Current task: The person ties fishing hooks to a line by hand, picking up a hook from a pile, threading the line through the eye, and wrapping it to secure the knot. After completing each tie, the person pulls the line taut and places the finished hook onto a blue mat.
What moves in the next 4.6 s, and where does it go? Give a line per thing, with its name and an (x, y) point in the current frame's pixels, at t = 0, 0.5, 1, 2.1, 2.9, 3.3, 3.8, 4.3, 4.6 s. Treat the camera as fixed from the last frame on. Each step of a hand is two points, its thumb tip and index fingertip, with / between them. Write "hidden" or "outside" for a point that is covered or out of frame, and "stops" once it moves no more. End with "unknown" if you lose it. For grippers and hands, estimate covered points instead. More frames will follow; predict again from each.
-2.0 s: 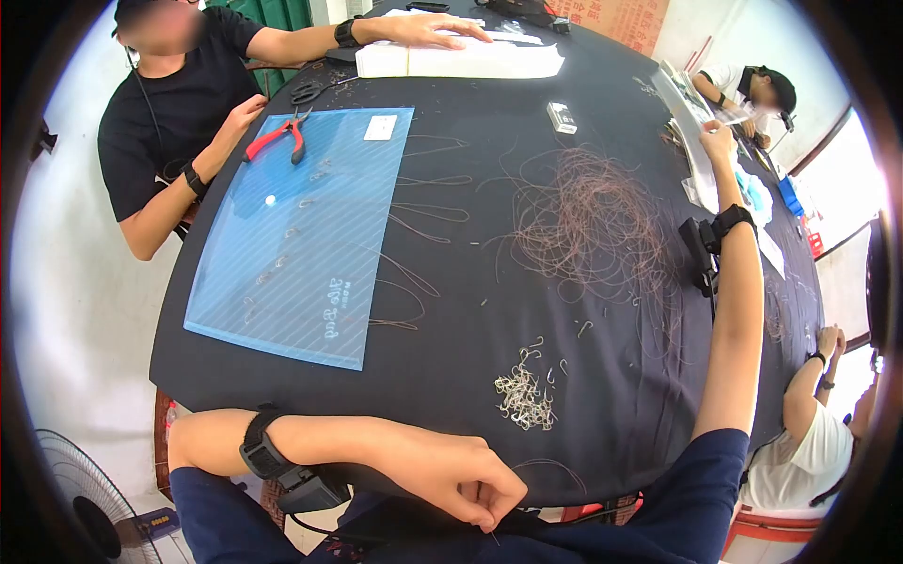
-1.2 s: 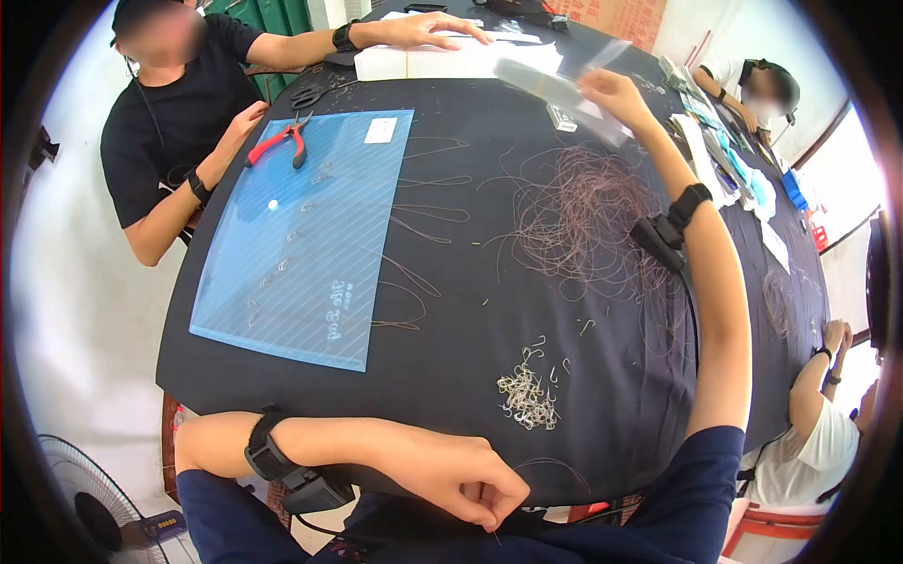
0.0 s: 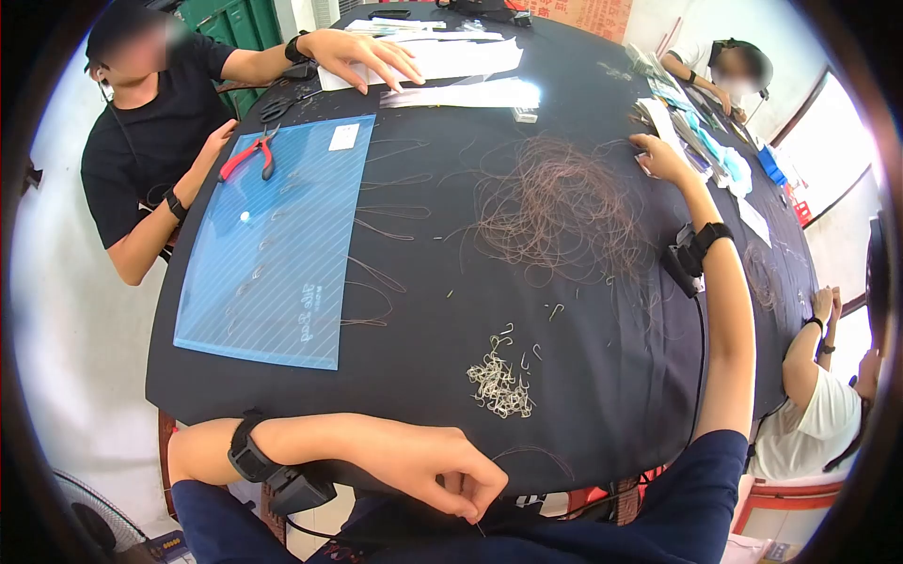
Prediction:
bundle of brown wires: hidden hidden hidden (650, 117) (688, 114) (704, 88) (798, 100) (820, 255) (762, 284)
left hand: (466, 512)/(463, 512) (468, 516)/(467, 512) (469, 512)/(477, 511) (476, 506)/(481, 504) unknown
right hand: (643, 156)/(634, 139) (665, 142)/(677, 129) (678, 158)/(678, 133) (660, 136)/(657, 127) (709, 81)/(704, 81) (754, 44)/(745, 41) unknown

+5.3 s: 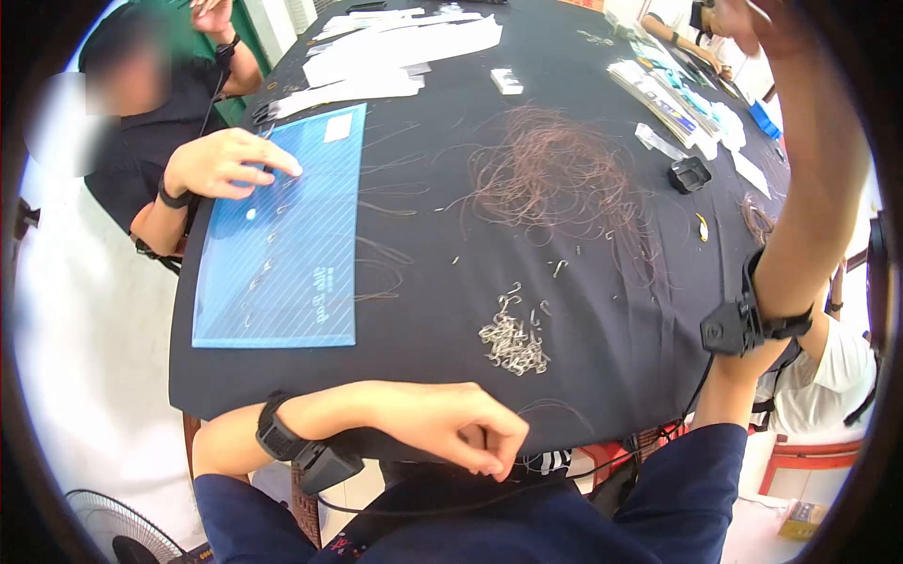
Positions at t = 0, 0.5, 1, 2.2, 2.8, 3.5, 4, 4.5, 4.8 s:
thin line with hook: (505, 477) (505, 329) (483, 293) (480, 297) (500, 342) (485, 539) (466, 520) hidden hidden
left hand: (496, 471)/(499, 474) (483, 330)/(482, 323) (462, 299)/(462, 294) (457, 303)/(458, 299) (480, 348)/(483, 350) (472, 528)/(473, 530) (459, 512)/(456, 510) stops

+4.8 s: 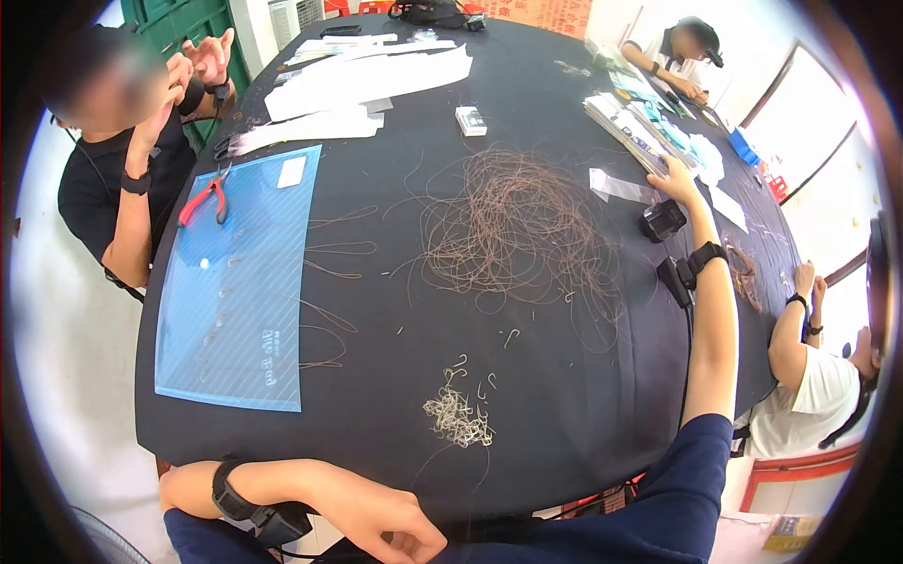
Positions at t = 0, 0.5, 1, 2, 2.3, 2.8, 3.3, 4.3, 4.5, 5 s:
thin line with hook: hidden hidden hidden hidden hidden hidden hidden outside outside (408, 398)
stack of long printed packets: (631, 135) (637, 130) (655, 125) (644, 136) (640, 127) (651, 133) (633, 128) (646, 155) stops
left hand: outside outside outside/(411, 563) (423, 563)/(421, 558) (423, 560)/(423, 555) (425, 555)/(423, 551) (424, 560)/(422, 556) (419, 562)/(412, 559) (420, 559)/(413, 556) (389, 404)/(386, 398)
right hand: (652, 175)/(660, 153) (667, 158)/(670, 148) (682, 157)/(684, 146) (634, 145)/(651, 161) (638, 148)/(648, 159) (679, 162)/(687, 172) (637, 151)/(651, 127) (681, 108)/(679, 103) (650, 93)/(602, 80) (448, 357)/(395, 352)

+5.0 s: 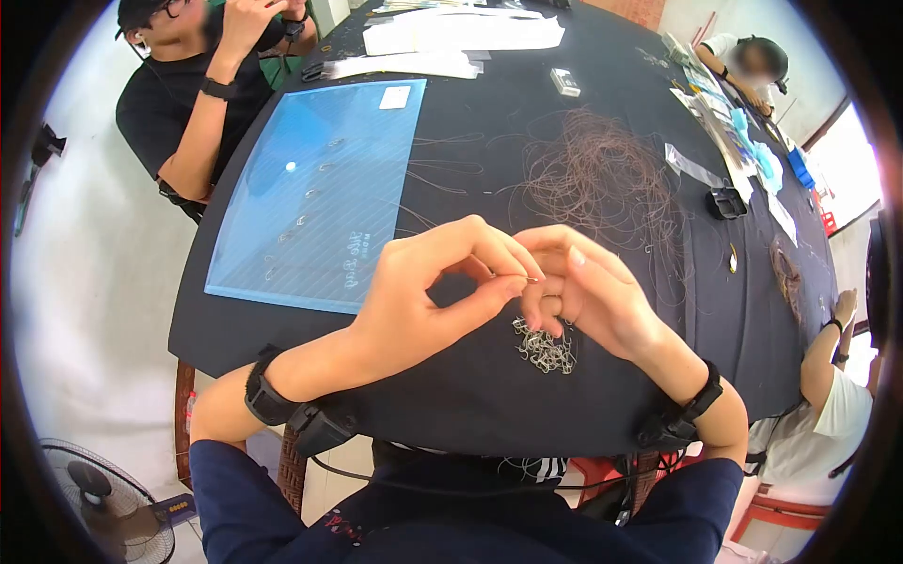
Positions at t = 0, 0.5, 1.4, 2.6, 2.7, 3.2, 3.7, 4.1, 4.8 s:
thin line with hook: (533, 281) (533, 281) (537, 282) (544, 321) stops
left hand: (510, 287)/(512, 277) (500, 283)/(508, 276) (517, 280)/(510, 285) (516, 322)/(529, 312) (516, 323)/(529, 314) (515, 326)/(534, 320) (506, 339)/(533, 326) (514, 335)/(536, 322) (520, 334)/(530, 319)
right hand: (574, 246)/(516, 243) (563, 266)/(547, 292) (544, 267)/(545, 282) (545, 334)/(564, 336) (546, 337)/(565, 336) (551, 348)/(569, 342) (558, 359)/(575, 345) (555, 350)/(572, 342) (549, 335)/(582, 341)

